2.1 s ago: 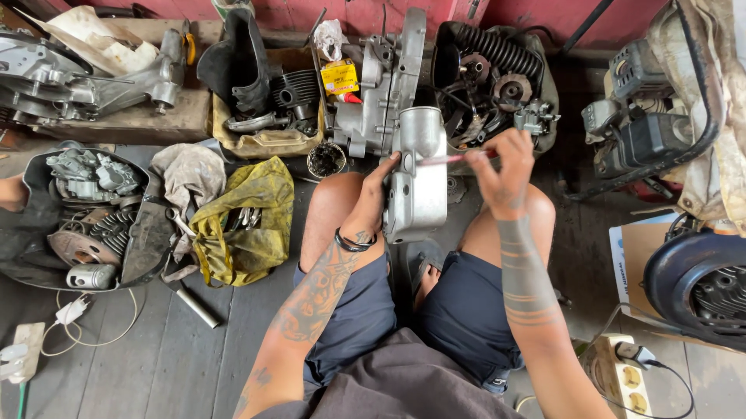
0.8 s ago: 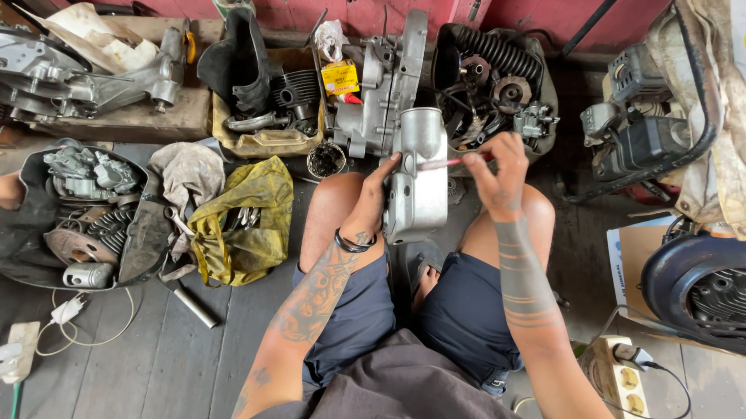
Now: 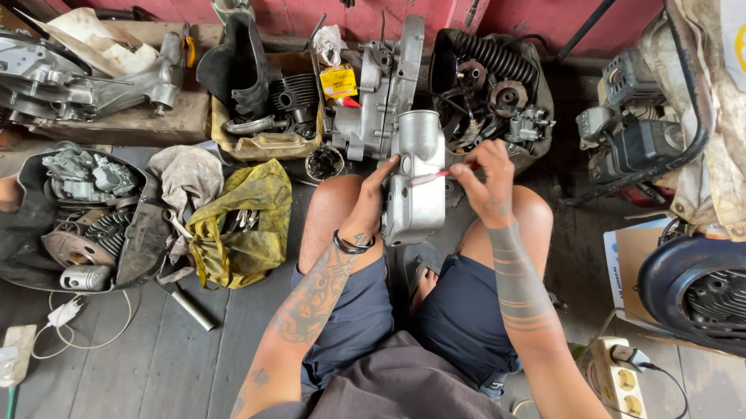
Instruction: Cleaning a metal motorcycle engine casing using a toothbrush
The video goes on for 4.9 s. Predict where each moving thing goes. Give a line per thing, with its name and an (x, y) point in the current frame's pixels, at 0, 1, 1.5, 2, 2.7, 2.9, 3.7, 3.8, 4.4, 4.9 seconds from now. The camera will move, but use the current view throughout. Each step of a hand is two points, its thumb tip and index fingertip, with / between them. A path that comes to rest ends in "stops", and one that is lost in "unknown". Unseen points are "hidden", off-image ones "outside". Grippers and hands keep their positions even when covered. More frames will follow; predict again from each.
red toothbrush: (445, 173) (461, 155) (465, 153) (455, 161) (456, 158) (450, 168) (468, 152) (453, 169) (447, 174) (456, 163)
right hand: (450, 165)/(464, 168) (471, 148)/(484, 156) (476, 147)/(485, 157) (467, 155)/(478, 161) (467, 150)/(482, 156) (463, 158)/(476, 164) (479, 147)/(490, 155) (465, 159)/(476, 164) (455, 163)/(467, 166) (467, 155)/(478, 160)

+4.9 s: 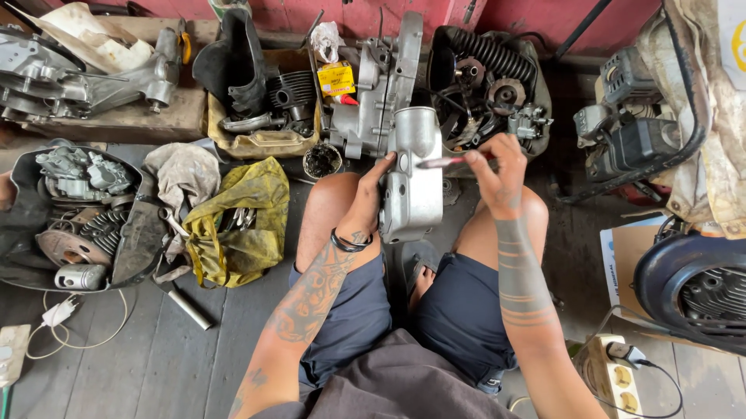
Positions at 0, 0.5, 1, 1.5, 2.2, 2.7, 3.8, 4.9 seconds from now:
red toothbrush: (455, 161) (462, 155) (456, 161) (446, 178) (462, 157) (459, 158) (444, 176) (449, 165)
right hand: (466, 152)/(476, 158) (475, 149)/(485, 156) (469, 153)/(481, 160) (456, 167)/(470, 170) (473, 151)/(486, 157) (472, 152)/(485, 157) (451, 169)/(466, 170) (462, 158)/(475, 161)

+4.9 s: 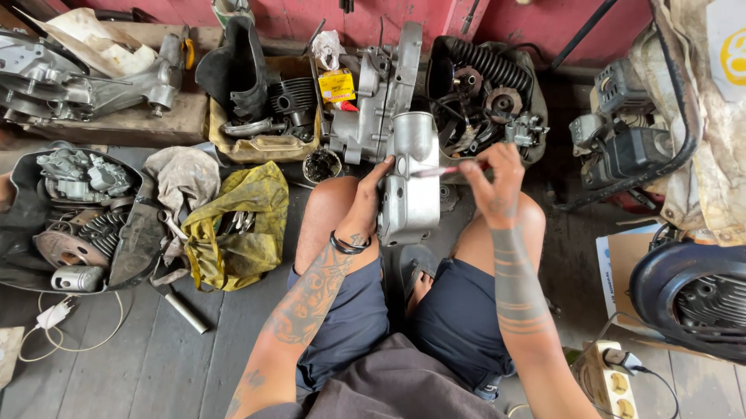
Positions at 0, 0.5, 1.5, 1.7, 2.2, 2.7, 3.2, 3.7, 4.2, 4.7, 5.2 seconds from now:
red toothbrush: (449, 170) (436, 182) (457, 167) (445, 181) (440, 184) (450, 171) (457, 163) (450, 174) (441, 189) (442, 186) (450, 176)
left hand: (385, 165)/(396, 155) (401, 172)/(412, 152) (387, 170)/(403, 157) (403, 166)/(415, 155) (392, 168)/(402, 158) (385, 170)/(401, 157) (385, 167)/(399, 154) stops
right hand: (461, 164)/(474, 167) (444, 175)/(461, 177) (469, 161)/(481, 165) (452, 173)/(468, 176) (450, 176)/(464, 178) (461, 164)/(474, 169) (468, 159)/(480, 163) (463, 166)/(475, 170) (447, 182)/(461, 181) (451, 177)/(465, 178) (463, 168)/(474, 171)

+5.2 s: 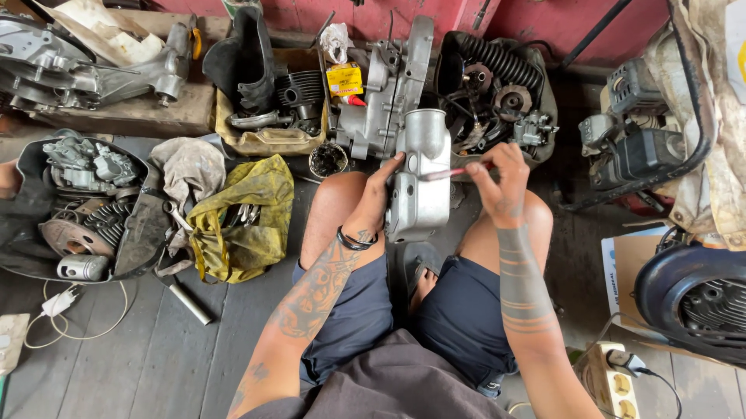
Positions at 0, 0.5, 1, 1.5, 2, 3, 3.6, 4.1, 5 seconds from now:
red toothbrush: (455, 172) (465, 166) (460, 173) (452, 183) (448, 184) (465, 165) (452, 181) stops
left hand: (394, 160)/(406, 152) (394, 163)/(407, 154) (390, 167)/(407, 153) (397, 160)/(421, 159) (396, 165)/(408, 153) stops
right hand: (468, 164)/(479, 167) (476, 160)/(486, 165) (475, 167)/(485, 170) (460, 176)/(477, 178) (457, 175)/(472, 178) (477, 159)/(489, 164) (459, 174)/(474, 177) stops

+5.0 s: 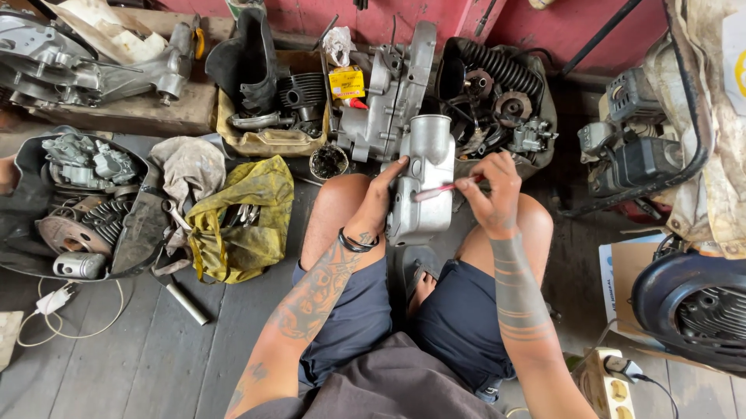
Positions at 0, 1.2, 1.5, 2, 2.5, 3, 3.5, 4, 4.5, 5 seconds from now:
red toothbrush: (449, 187) (449, 185) (464, 168) (458, 174) (449, 182) (447, 185) (456, 178) (462, 171) (462, 173) (458, 181)
right hand: (455, 180)/(470, 181) (457, 177)/(469, 178) (475, 163)/(484, 168) (469, 167)/(480, 170) (455, 176)/(471, 177) (453, 178)/(468, 179) (466, 169)/(475, 175) (472, 165)/(484, 169) (473, 166)/(483, 172) (465, 174)/(475, 178)

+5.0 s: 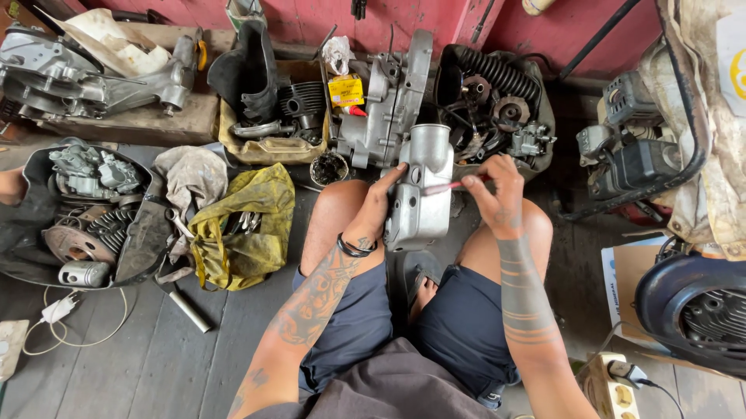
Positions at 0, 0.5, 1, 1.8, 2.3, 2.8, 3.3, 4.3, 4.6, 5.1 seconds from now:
right hand: (464, 177)/(474, 181) (457, 182)/(471, 185) (466, 173)/(478, 175) (465, 173)/(478, 176) (474, 167)/(486, 172) (470, 171)/(483, 175) (459, 184)/(473, 185) (467, 173)/(480, 176) (456, 180)/(470, 183) (456, 177)/(471, 181)

